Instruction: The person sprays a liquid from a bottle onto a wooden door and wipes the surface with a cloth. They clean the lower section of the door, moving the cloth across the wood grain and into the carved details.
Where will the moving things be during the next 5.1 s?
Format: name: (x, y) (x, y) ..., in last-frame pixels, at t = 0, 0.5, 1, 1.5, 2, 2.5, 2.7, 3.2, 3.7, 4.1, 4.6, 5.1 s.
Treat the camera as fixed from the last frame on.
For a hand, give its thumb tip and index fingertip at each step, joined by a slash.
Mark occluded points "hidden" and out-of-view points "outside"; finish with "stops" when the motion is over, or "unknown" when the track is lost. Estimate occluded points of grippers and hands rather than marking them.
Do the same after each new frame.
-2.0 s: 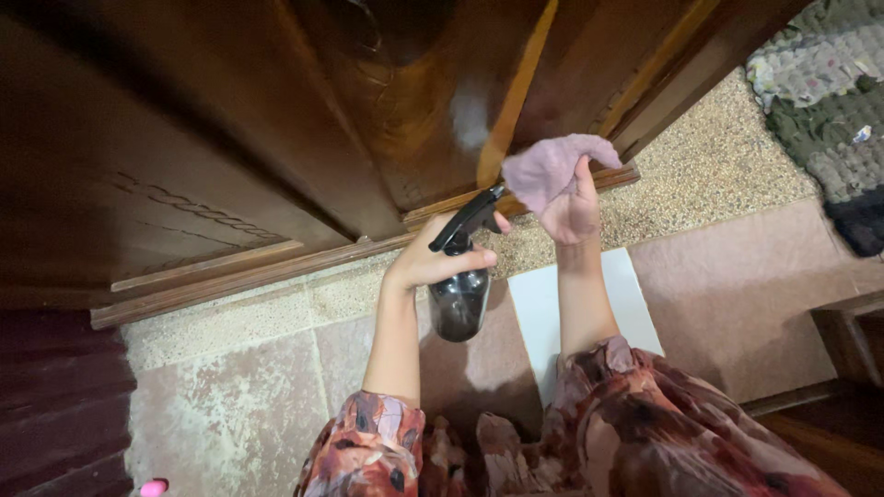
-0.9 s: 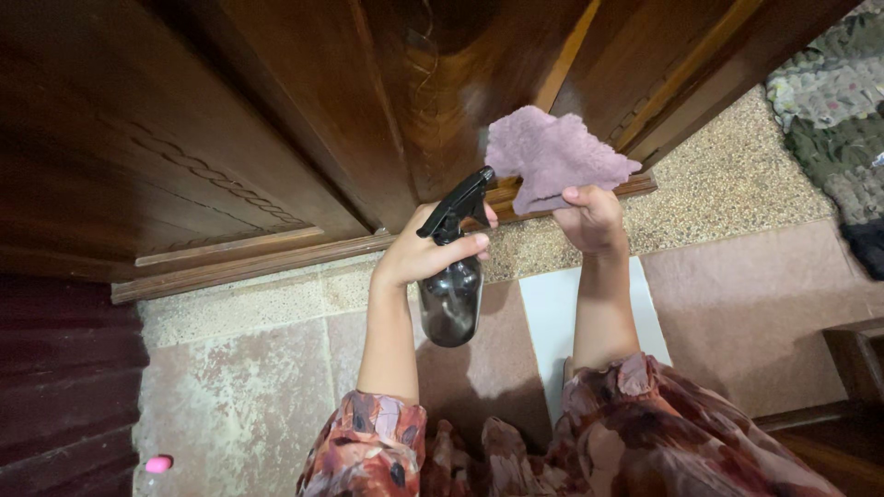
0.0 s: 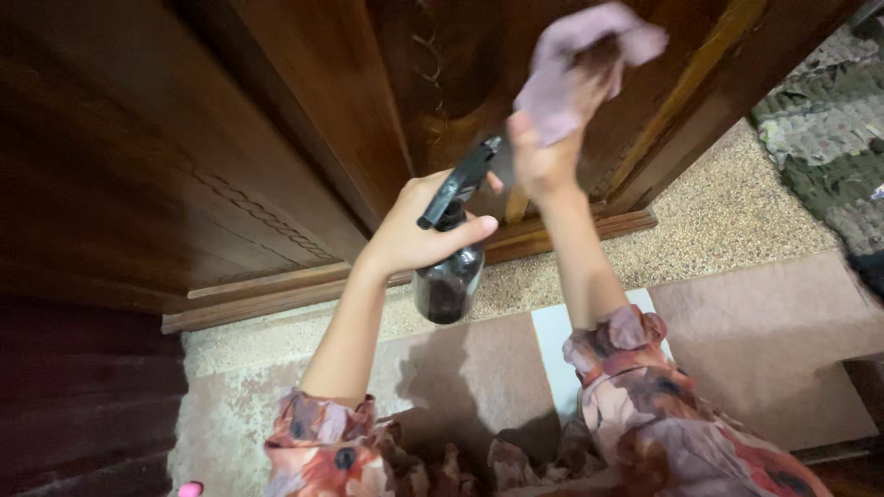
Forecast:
black spray bottle: (449, 248) (414, 255) (382, 243) (342, 250) (320, 250) (294, 251) (290, 259) (274, 263) (255, 264) (258, 281) (245, 313) (268, 325)
lilac cleaning cloth: (577, 58) (627, 70) (496, 137) (500, 22) (446, 72) (348, 21) (351, 31) (354, 91) (346, 102) (393, 204) (396, 214) (398, 247)
left hand: (491, 226)/(493, 189) (443, 231)/(445, 196) (408, 220)/(408, 183) (367, 224)/(365, 187) (347, 222)/(344, 186) (321, 225)/(319, 185) (315, 232)/(313, 192) (300, 237)/(298, 197) (281, 242)/(280, 204) (283, 261)/(284, 223) (273, 290)/(275, 257) (297, 302)/(300, 269)
right hand: (519, 123)/(556, 72) (567, 88)/(622, 55) (465, 165)/(465, 135) (441, 88)/(477, 34) (427, 115)/(405, 69) (333, 94)/(313, 21) (343, 86)/(321, 35) (348, 157)/(354, 117) (327, 170)/(338, 125) (387, 241)/(389, 213) (379, 248)/(385, 223) (397, 276)/(393, 258)

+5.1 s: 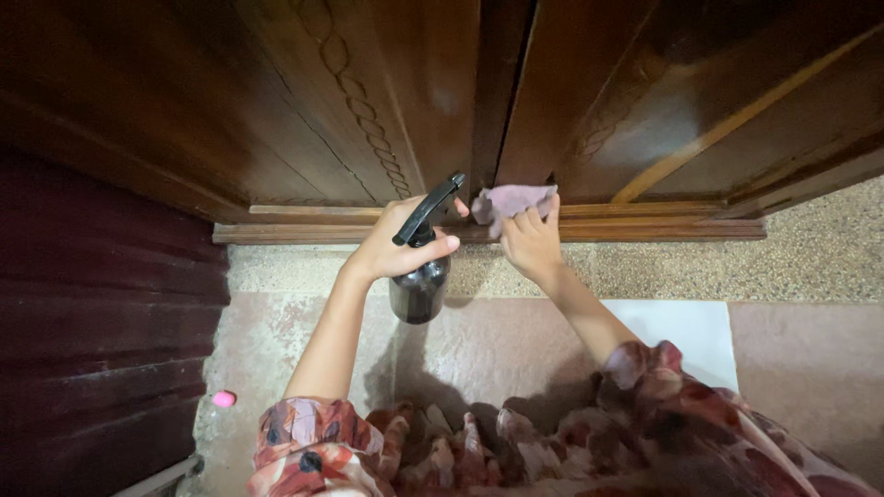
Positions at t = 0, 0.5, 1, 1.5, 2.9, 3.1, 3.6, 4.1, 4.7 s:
black spray bottle: (420, 261) (422, 261) (436, 266) (448, 269) (451, 271) (457, 271) (469, 270) (488, 267) (485, 266)
lilac cleaning cloth: (512, 203) (507, 231) (519, 237) (580, 235) (566, 215) (542, 214) (632, 206) (563, 201) (562, 200)
left hand: (456, 244)/(460, 209) (457, 249)/(461, 214) (473, 253)/(477, 221) (484, 257)/(488, 224) (491, 258)/(493, 230) (496, 259)/(497, 231) (508, 262)/(510, 233) (528, 259)/(531, 229) (528, 258)/(528, 228)
right hand: (504, 232)/(504, 213) (511, 260)/(505, 243) (522, 249)/(519, 232) (596, 227)/(600, 226) (561, 216)/(563, 208) (541, 217)/(553, 204) (635, 206)/(649, 201) (550, 209)/(561, 197) (552, 206)/(558, 197)

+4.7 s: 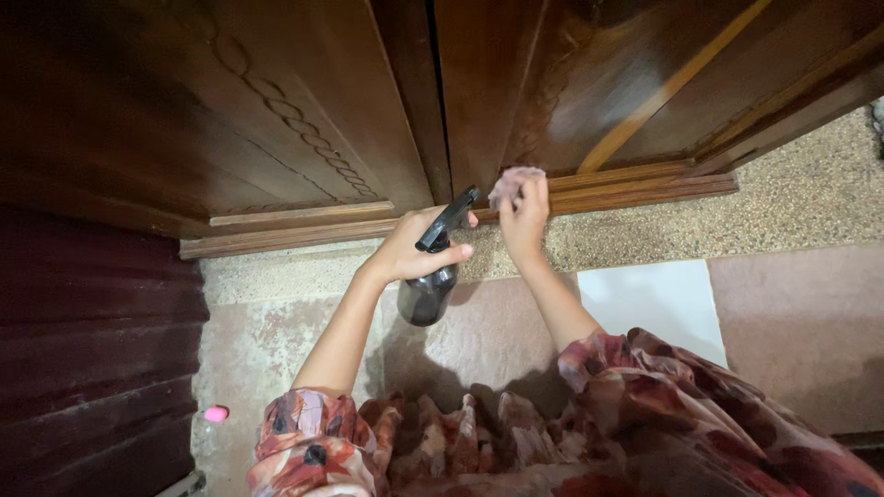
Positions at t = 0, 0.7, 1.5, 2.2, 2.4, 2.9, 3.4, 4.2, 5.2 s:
black spray bottle: (431, 266) (431, 268) (434, 264) (438, 265) (440, 265) (457, 249) (473, 243) (474, 244) (529, 240)
lilac cleaning cloth: (514, 185) (519, 177) (541, 142) (539, 128) (574, 80) (586, 98) (564, 122) (548, 147) (636, 161)
left hand: (472, 254)/(472, 222) (470, 254)/(471, 221) (476, 252)/(478, 217) (481, 253)/(482, 215) (484, 253)/(484, 212) (499, 236)/(502, 196) (517, 226)/(520, 184) (513, 229)/(515, 188) (569, 231)/(570, 195)
right hand: (505, 193)/(508, 182) (508, 184)/(512, 172) (536, 149)/(535, 138) (532, 136)/(531, 125) (557, 102)/(562, 86) (578, 103)/(575, 97) (548, 138)/(546, 123) (540, 167)/(535, 156) (632, 168)/(640, 158)

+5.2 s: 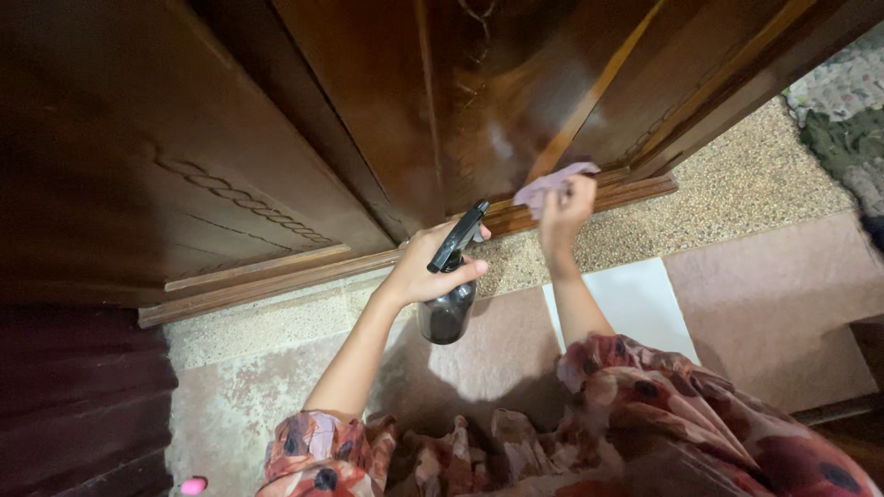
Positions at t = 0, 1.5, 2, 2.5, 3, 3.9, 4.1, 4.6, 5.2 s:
black spray bottle: (449, 282) (486, 276) (505, 254) (481, 255) (491, 259) (476, 269) (463, 276) (423, 297) (337, 360)
lilac cleaning cloth: (552, 185) (575, 175) (581, 160) (558, 178) (516, 193) (501, 223) (565, 207) (492, 229) (381, 278)
left hand: (485, 268)/(483, 231) (513, 246)/(505, 236) (543, 232)/(531, 204) (512, 227)/(502, 203) (518, 231)/(509, 208) (502, 245)/(492, 222) (487, 250)/(480, 228) (441, 269)/(433, 249) (348, 326)/(337, 308)
right hand: (551, 192)/(555, 182) (569, 181)/(579, 171) (571, 164)/(586, 159) (556, 179)/(562, 171) (503, 200)/(499, 195) (498, 229)/(498, 217) (564, 209)/(572, 195) (483, 238)/(490, 228) (404, 290)/(393, 281)

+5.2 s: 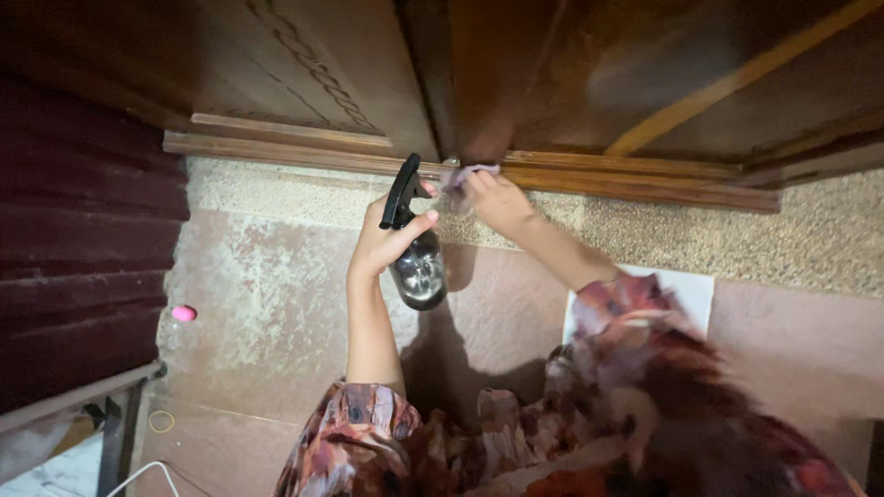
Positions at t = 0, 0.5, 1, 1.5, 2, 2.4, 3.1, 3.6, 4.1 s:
black spray bottle: (412, 246) (366, 298) (334, 280) (310, 233) (283, 176) (281, 173) (309, 174) (291, 168) (230, 162)
lilac cleaning cloth: (466, 181) (442, 192) (385, 196) (360, 151) (369, 114) (372, 37) outside (373, 56) (328, 63)
left hand: (435, 216)/(428, 193) (374, 264)/(372, 243) (348, 250)/(342, 227) (317, 199)/(314, 171) (298, 144)/(297, 113) (292, 139)/(290, 109) (323, 129)/(326, 102) (294, 107)/(302, 98) (240, 118)/(241, 84)
right hand: (484, 203)/(477, 189) (454, 210)/(448, 198) (421, 218)/(399, 203) (383, 186)/(371, 144) (389, 144)/(369, 120) (374, 89)/(375, 45) (363, 16)/outside (380, 97)/(371, 59) (337, 102)/(323, 72)

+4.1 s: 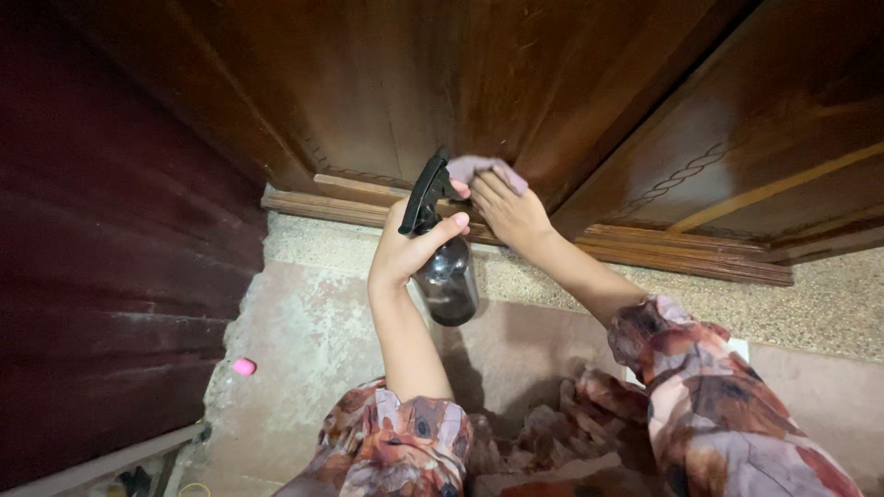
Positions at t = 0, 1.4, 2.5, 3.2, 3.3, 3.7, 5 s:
black spray bottle: (441, 253) (452, 263) (457, 267) (439, 265) (434, 265) (428, 264) (405, 271)
lilac cleaning cloth: (483, 171) (566, 106) (600, 50) (519, 61) (496, 111) (525, 31) (494, 36)
left hand: (463, 219)/(461, 191) (478, 235)/(476, 205) (489, 244)/(483, 210) (465, 241)/(458, 206) (461, 240)/(456, 206) (453, 240)/(447, 207) (431, 245)/(424, 210)
right hand: (484, 202)/(476, 177) (526, 159)/(564, 125) (537, 119)/(593, 67) (475, 128)/(507, 73) (471, 157)/(493, 128) (486, 109)/(528, 48) (460, 114)/(494, 54)

